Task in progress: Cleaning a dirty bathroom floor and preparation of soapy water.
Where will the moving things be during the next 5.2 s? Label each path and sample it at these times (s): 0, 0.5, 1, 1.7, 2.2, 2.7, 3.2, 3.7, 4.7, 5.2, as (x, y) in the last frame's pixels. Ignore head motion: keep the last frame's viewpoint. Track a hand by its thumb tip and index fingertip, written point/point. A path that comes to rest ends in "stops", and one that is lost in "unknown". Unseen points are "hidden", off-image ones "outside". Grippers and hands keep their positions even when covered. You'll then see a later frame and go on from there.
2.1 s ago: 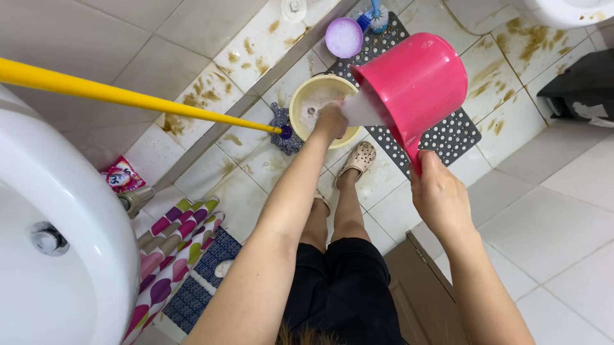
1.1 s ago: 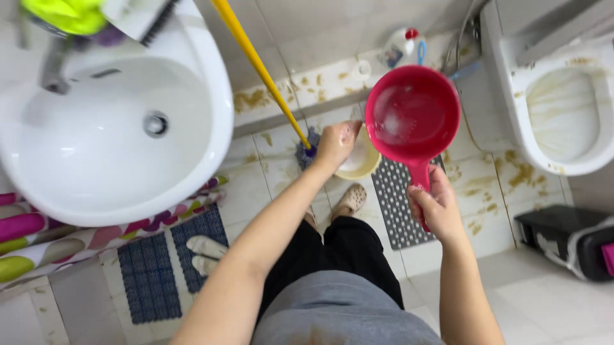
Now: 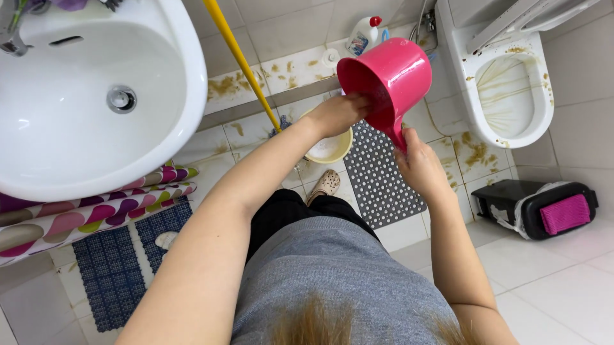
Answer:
pink plastic water dipper: (386, 84) (400, 88) (151, 85) (68, 98) (68, 101) (76, 87) (66, 97) (99, 86) (245, 77) (322, 84)
chrome lever faucet: (10, 27) (10, 27) (10, 27) (46, 41) (6, 1) outside (12, 36) (46, 74) stops
left hand: (353, 117)/(362, 116) (344, 107)/(353, 96) (14, 82)/(64, 110) (2, 29)/outside (41, 12)/(35, 12) (7, 63)/(10, 66) (23, 26)/outside (112, 104)/(122, 98) (249, 121)/(266, 122) (309, 119)/(316, 126)
right hand: (396, 151)/(403, 135) (403, 153)/(404, 143) (216, 151)/(215, 147) (114, 127)/(119, 136) (109, 128)/(116, 138) (116, 131)/(122, 136) (114, 131)/(118, 137) (146, 137)/(155, 144) (283, 149)/(280, 153) (333, 148)/(329, 146)

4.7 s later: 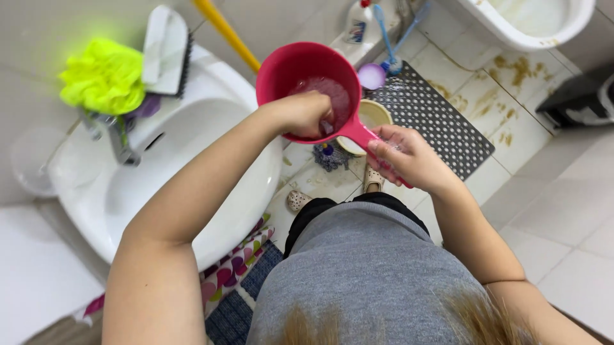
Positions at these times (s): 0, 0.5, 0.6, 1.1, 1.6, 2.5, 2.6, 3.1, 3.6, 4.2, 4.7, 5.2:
pink plastic water dipper: (309, 92) (397, 65) (402, 63) (409, 64) (408, 70) (398, 82) (401, 83) (440, 84) (432, 79) (431, 79) (432, 80) (470, 76)
left hand: (317, 135)/(331, 129) (366, 112)/(374, 116) (363, 113)/(376, 118) (379, 107)/(386, 111) (374, 112)/(383, 119) (377, 116)/(383, 119) (375, 122)/(377, 124) (361, 93)/(368, 104) (383, 109)/(386, 109) (379, 114)/(387, 112) (369, 120)/(373, 109) (389, 97)/(381, 113)
right hand: (370, 144)/(365, 150) (410, 126)/(403, 127) (418, 124)/(412, 129) (430, 124)/(424, 126) (427, 128)/(423, 133) (423, 134)/(417, 138) (422, 133)/(418, 137) (442, 144)/(447, 138) (442, 146)/(450, 136) (440, 148)/(447, 137) (447, 157)/(447, 139) (454, 154)/(460, 135)

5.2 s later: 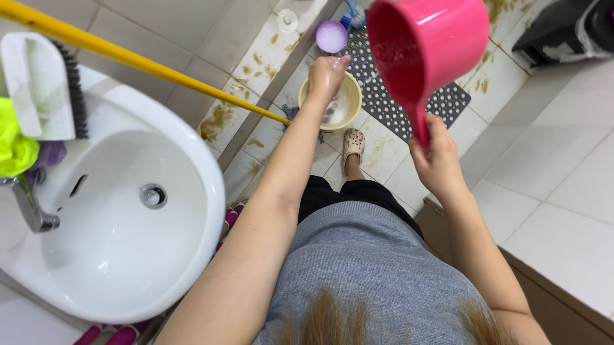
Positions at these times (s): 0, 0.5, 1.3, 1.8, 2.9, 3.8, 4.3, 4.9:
pink plastic water dipper: (427, 46) (425, 30) (420, 15) (176, 91) (139, 213) (234, 199) stops
left hand: (350, 57)/(342, 77) (348, 82)/(338, 97) (329, 39)/(336, 26) (71, 185)/(120, 171) outside (495, 103)/(503, 88) outside outside
right hand: (413, 139)/(420, 118) (405, 150)/(411, 128) (395, 142)/(390, 118) (241, 199)/(228, 180) (166, 199)/(171, 185) (513, 123)/(525, 107) outside outside

